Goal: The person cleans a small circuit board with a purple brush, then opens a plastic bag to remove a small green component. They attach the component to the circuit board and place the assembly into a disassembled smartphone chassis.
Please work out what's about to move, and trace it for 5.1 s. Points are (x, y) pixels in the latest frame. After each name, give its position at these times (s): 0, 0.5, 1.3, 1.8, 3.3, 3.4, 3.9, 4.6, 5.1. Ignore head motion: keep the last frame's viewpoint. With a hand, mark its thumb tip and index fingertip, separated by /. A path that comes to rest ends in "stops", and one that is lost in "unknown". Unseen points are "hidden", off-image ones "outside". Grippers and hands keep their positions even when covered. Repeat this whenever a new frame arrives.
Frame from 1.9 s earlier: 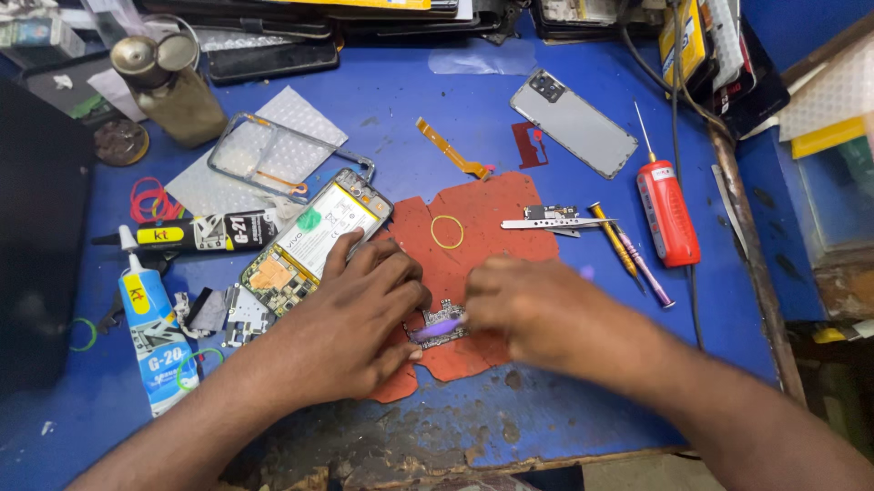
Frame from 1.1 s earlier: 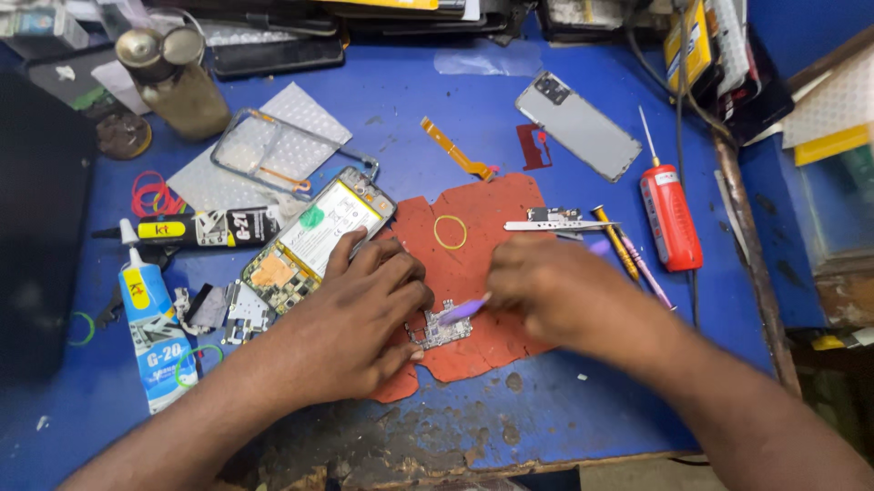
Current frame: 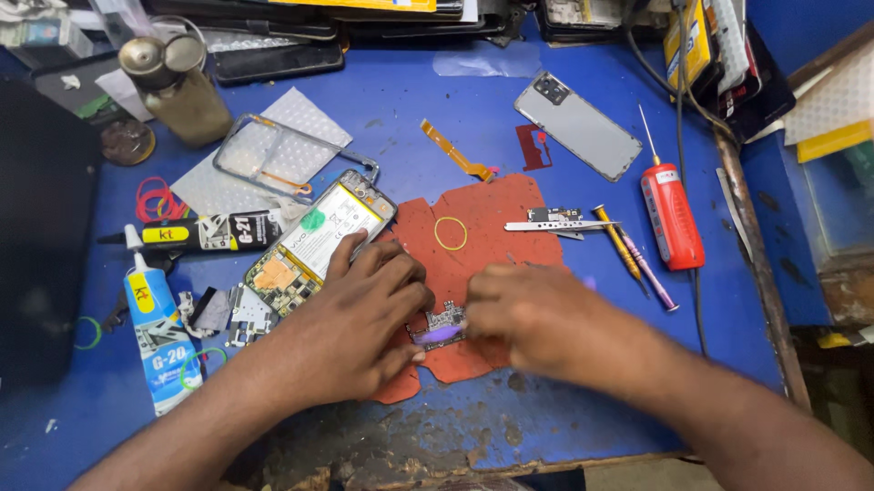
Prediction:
purple toothbrush: (444, 333) (458, 317) (454, 321) (448, 323) (474, 306) (451, 320) (470, 308) (473, 304) (449, 324)
right hand: (506, 337)/(484, 333) (518, 333)/(491, 317) (522, 335)/(485, 321) (509, 330)/(487, 324) (530, 301)/(503, 295) (514, 330)/(485, 321) (515, 312)/(499, 303) (511, 306)/(507, 296) (515, 329)/(484, 322)

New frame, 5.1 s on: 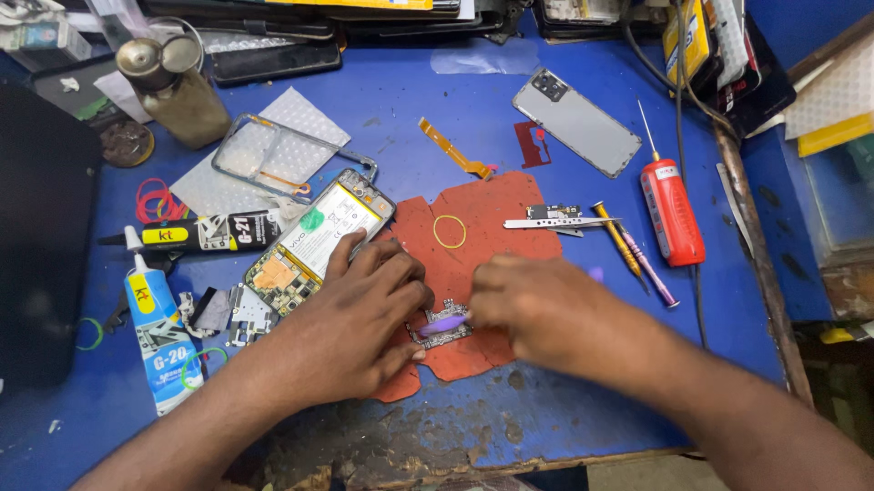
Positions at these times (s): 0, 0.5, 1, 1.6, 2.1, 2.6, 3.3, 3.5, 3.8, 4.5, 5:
purple toothbrush: (449, 323) (466, 301) (454, 318) (442, 325) (471, 301) (446, 319) (455, 317) (463, 309) (470, 304) (465, 307) (449, 317)
right hand: (516, 327)/(485, 321) (513, 306)/(503, 296) (520, 334)/(489, 319) (497, 333)/(484, 327) (522, 299)/(503, 295) (512, 329)/(484, 320) (515, 323)/(493, 316) (513, 314)/(496, 306) (527, 300)/(507, 294) (510, 309)/(502, 301) (517, 326)/(488, 319)

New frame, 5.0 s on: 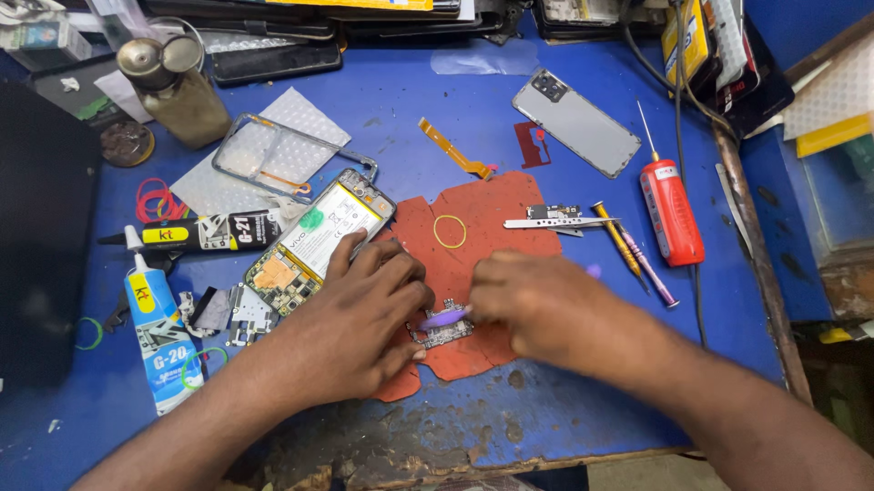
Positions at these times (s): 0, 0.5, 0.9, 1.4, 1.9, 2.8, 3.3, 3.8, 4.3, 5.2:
purple toothbrush: (449, 316) (462, 306) (445, 325) (470, 307) (444, 326) (465, 306) (446, 322) (463, 309) (461, 314) (444, 325)
right hand: (517, 325)/(488, 319) (506, 314)/(500, 302) (510, 335)/(481, 326) (526, 304)/(502, 300) (505, 332)/(481, 325) (511, 309)/(501, 299) (509, 329)/(482, 323) (517, 307)/(495, 303) (524, 326)/(494, 313) (518, 332)/(484, 325)

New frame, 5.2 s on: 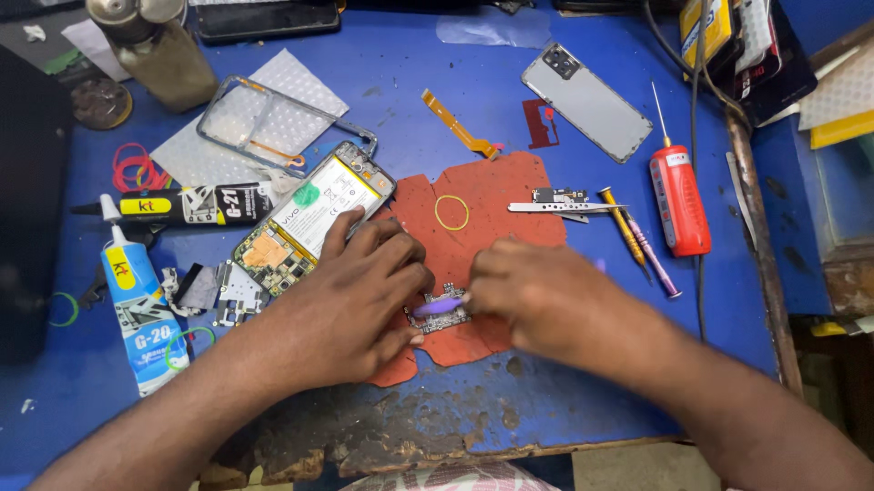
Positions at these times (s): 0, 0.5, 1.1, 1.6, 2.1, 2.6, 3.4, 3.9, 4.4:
purple toothbrush: (442, 306) (465, 294) (475, 290) (438, 313) (471, 295) (458, 316) (450, 313) (477, 289) (442, 301)
left hand: (411, 341)/(422, 286) (406, 339)/(421, 286) (406, 340)/(419, 286) (410, 342)/(419, 285) (403, 341)/(419, 290) (398, 340)/(423, 286) (394, 328)/(420, 291) (405, 348)/(419, 291) (403, 342)/(419, 290)
right hand: (518, 315)/(483, 307) (522, 305)/(497, 293) (520, 290)/(509, 282) (502, 324)/(486, 320) (519, 302)/(504, 294) (518, 319)/(491, 315) (518, 322)/(481, 316) (531, 284)/(505, 275) (514, 324)/(488, 310)

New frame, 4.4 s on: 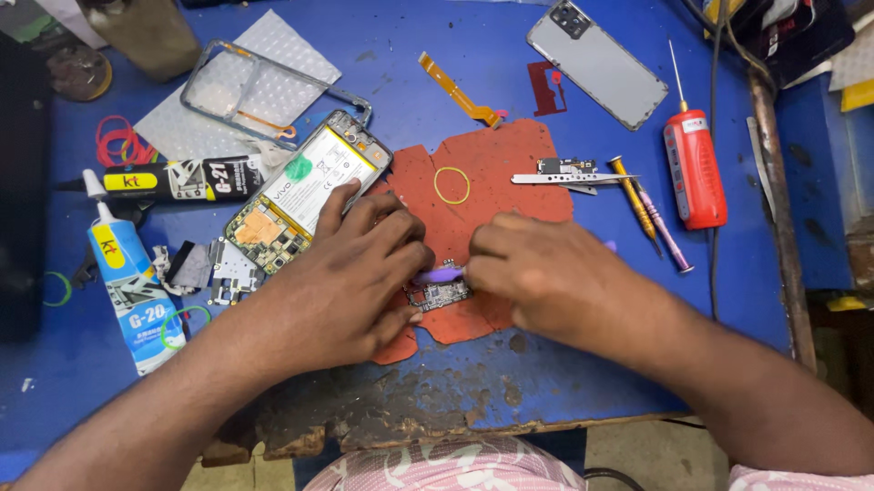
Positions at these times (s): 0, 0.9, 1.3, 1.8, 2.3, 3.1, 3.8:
purple toothbrush: (444, 274) (439, 284) (466, 273) (439, 288) (472, 260) (439, 283) (465, 260)
right hand: (519, 297)/(491, 283) (512, 296)/(483, 292) (518, 277)/(501, 268) (520, 300)/(490, 293) (534, 260)/(502, 253) (515, 294)/(474, 286) (517, 262)/(496, 250)

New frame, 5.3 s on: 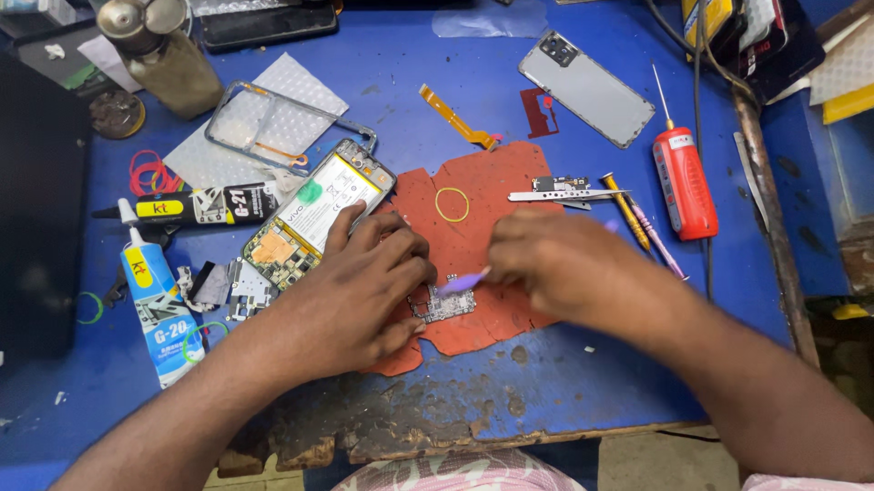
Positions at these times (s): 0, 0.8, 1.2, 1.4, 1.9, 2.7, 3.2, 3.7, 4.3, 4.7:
purple toothbrush: (464, 282) (440, 296) (456, 293) (446, 298) (470, 284) (433, 299) (462, 279) (437, 296) stops
right hand: (516, 282)/(493, 280) (511, 311)/(486, 303) (515, 303)/(487, 295) (514, 310)/(486, 299) (526, 281)/(500, 275) (502, 314)/(483, 308) (510, 282)/(489, 275) (506, 309)/(475, 302) (512, 318)/(482, 307) (513, 314)/(486, 302)

